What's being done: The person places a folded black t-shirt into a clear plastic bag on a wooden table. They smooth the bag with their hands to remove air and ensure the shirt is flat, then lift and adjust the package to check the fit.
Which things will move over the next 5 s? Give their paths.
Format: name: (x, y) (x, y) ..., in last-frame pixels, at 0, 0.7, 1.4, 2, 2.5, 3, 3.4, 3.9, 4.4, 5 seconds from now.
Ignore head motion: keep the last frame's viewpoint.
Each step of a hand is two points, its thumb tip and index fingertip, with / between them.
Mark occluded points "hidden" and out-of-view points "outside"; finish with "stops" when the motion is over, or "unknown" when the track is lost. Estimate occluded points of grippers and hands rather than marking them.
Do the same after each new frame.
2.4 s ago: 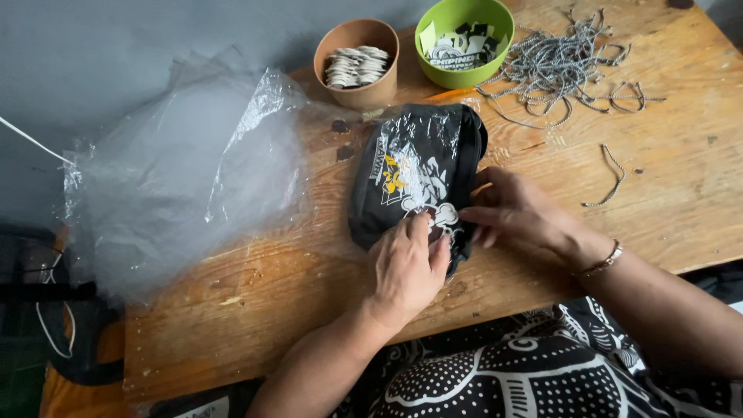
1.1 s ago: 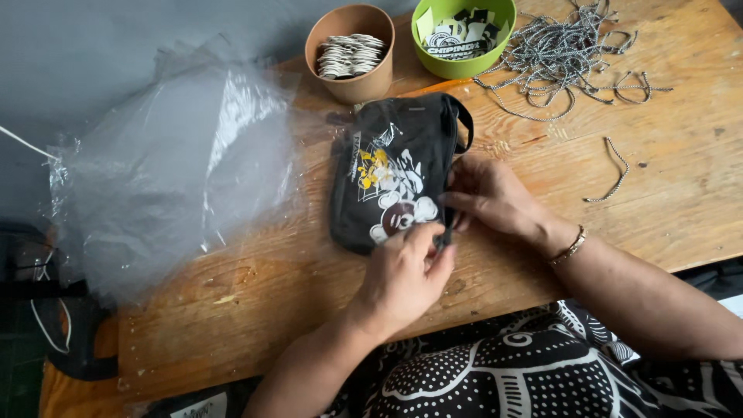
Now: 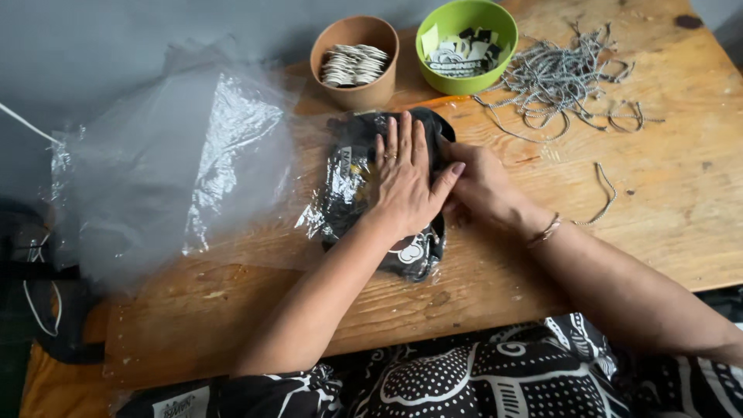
folded black printed t-shirt: (385, 194) (374, 204) (359, 212) (349, 203) (349, 202) (397, 191) (391, 194) (372, 190) (358, 191) (337, 190)
clear plastic bag: (327, 193) (317, 206) (319, 209) (314, 198) (319, 198) (366, 185) (363, 188) (358, 187) stops
left hand: (461, 166)/(418, 123) (429, 134)/(413, 128) (423, 141)/(404, 128) (431, 182)/(394, 151) (416, 242)/(396, 172) (451, 223)/(433, 171) (463, 225)/(426, 179) (464, 228)/(425, 176) (462, 230)/(419, 178) (451, 224)/(414, 172)
right hand: (435, 184)/(424, 162) (425, 192)/(424, 191) (420, 204)/(422, 198) (405, 237)/(421, 221) (438, 223)/(423, 210) (485, 195)/(474, 196) (460, 225)/(455, 226) (440, 223)/(441, 201) (428, 231)/(435, 221) (405, 239)/(403, 231)

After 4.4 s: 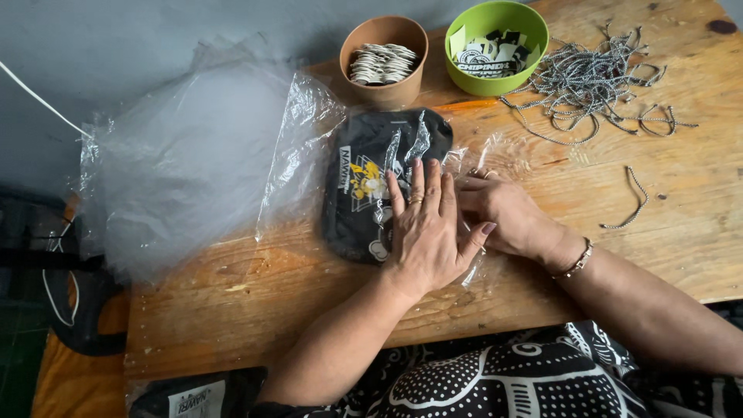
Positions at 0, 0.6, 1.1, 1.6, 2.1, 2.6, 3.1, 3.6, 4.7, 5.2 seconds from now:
folded black printed t-shirt: (385, 188) (367, 186) (354, 182) (401, 193) (388, 188) (378, 186) (366, 184) stops
clear plastic bag: (383, 186) (386, 186) (387, 188) (433, 194) stops
left hand: (494, 229)/(449, 176) (483, 222)/(444, 171) (455, 197)/(429, 148) (453, 200)/(423, 165) (476, 220)/(442, 172) (471, 215)/(429, 161) (458, 204)/(423, 154) (425, 177)/(383, 149) (466, 204)/(435, 151) (464, 208)/(430, 150)
right hand: (454, 231)/(461, 221) (434, 237)/(430, 230) (431, 238)/(414, 208) (464, 223)/(471, 224) (439, 225)/(441, 205) (434, 226)/(427, 205) (431, 228)/(430, 204) (424, 228)/(418, 199) (448, 200)/(430, 148) (452, 189)/(431, 137)

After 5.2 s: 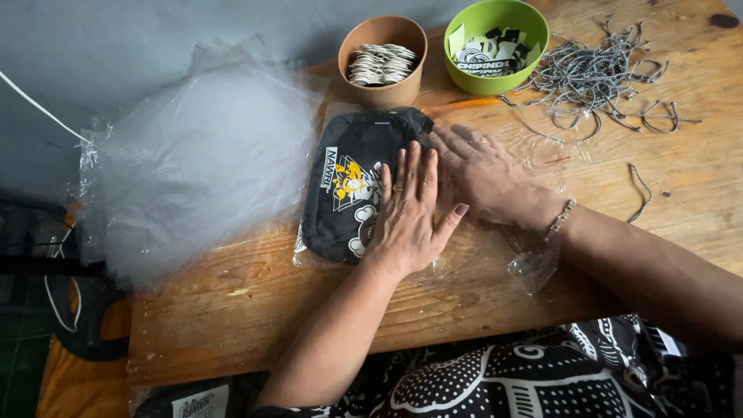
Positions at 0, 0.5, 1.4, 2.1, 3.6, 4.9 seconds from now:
folded black printed t-shirt: (366, 187) (365, 187) (363, 188) (361, 191) (384, 203) (392, 227)
clear plastic bag: (430, 195) (429, 194) (425, 193) (426, 197) (444, 195) (455, 211)
left hand: (467, 209)/(432, 151) (467, 209)/(433, 149) (470, 215)/(440, 151) (455, 202)/(440, 161) (461, 196)/(445, 166) (482, 225)/(451, 191)
right hand: (454, 190)/(432, 138) (429, 189)/(418, 162) (428, 205)/(434, 184) (565, 234)/(555, 208) (442, 246)/(449, 187) (489, 289)/(471, 278)

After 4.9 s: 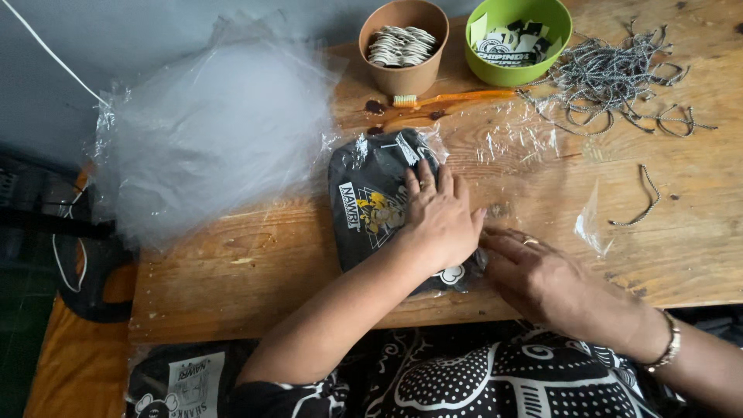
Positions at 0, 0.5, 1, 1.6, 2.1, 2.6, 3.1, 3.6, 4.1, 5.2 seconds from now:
left hand: (486, 213)/(458, 179) (486, 204)/(466, 155) (486, 193)/(464, 144) (460, 196)/(449, 160) (442, 156)/(431, 135) (436, 159)/(428, 129) (438, 162)/(429, 132) (438, 162)/(428, 132) (439, 157)/(429, 130) (423, 127)/(424, 110)
right hand: (487, 274)/(471, 261) (417, 194)/(419, 148) (416, 177)/(412, 133) (434, 163)/(441, 130) (439, 174)/(443, 131) (450, 154)/(470, 114) (447, 154)/(477, 114) (468, 196)/(497, 141) (474, 217)/(498, 158) (423, 218)/(434, 167)

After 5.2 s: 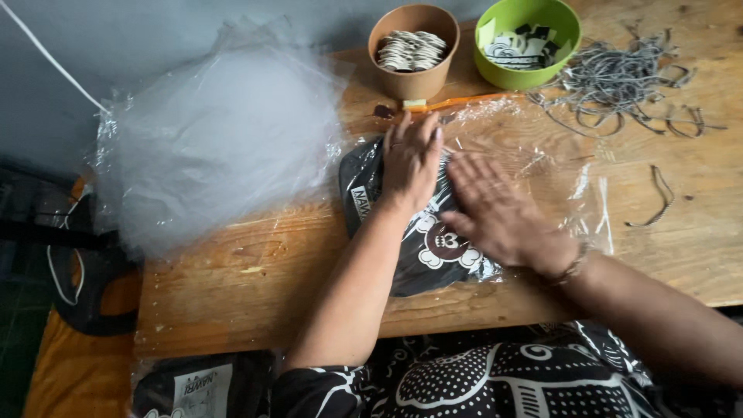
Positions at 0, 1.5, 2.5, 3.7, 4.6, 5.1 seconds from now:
folded black printed t-shirt: (409, 215) (411, 214) (413, 216) (432, 235) (431, 237) (435, 232)
clear plastic bag: (471, 199) (472, 198) (475, 197) (481, 212) stops
left hand: (439, 129)/(437, 111) (464, 148)/(445, 123) (452, 159)/(440, 128) (455, 178)/(446, 138) (454, 182)/(440, 139) (373, 152)/(368, 159)
right hand: (439, 220)/(449, 168) (476, 208)/(502, 150) (446, 227)/(458, 171) (459, 173)/(467, 132) (442, 181)/(456, 138) (443, 180)/(453, 143)

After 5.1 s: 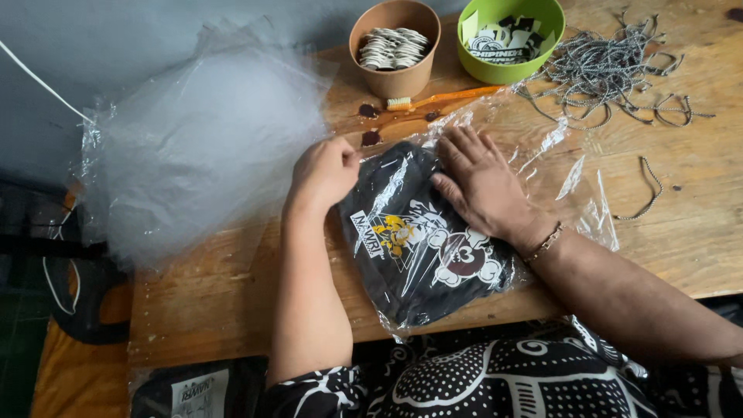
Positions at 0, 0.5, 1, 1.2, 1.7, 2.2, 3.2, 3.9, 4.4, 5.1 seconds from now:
folded black printed t-shirt: (423, 233) (424, 230) (427, 221) (427, 221) (426, 221) (426, 222) (431, 218) (431, 221) (431, 222) (419, 229)
clear plastic bag: (470, 208) (470, 205) (473, 200) (474, 202) (475, 200) (475, 200) (479, 195) (481, 200) (483, 201) (479, 206)
left hand: (358, 155)/(353, 161) (354, 155)/(357, 159) (363, 138)/(350, 147) (362, 143)/(347, 150) (425, 155)/(419, 123) (456, 169)/(427, 132) (473, 193)/(460, 135) (507, 240)/(500, 181) (517, 266)/(491, 192) (500, 276)/(477, 206)
right hand: (428, 181)/(437, 143) (446, 153)/(462, 121) (435, 171)/(446, 123) (437, 162)/(451, 122) (421, 174)/(423, 133) (442, 163)/(467, 125) (489, 236)/(496, 174) (492, 292)/(495, 194) (492, 242)/(491, 186) (442, 207)/(455, 154)

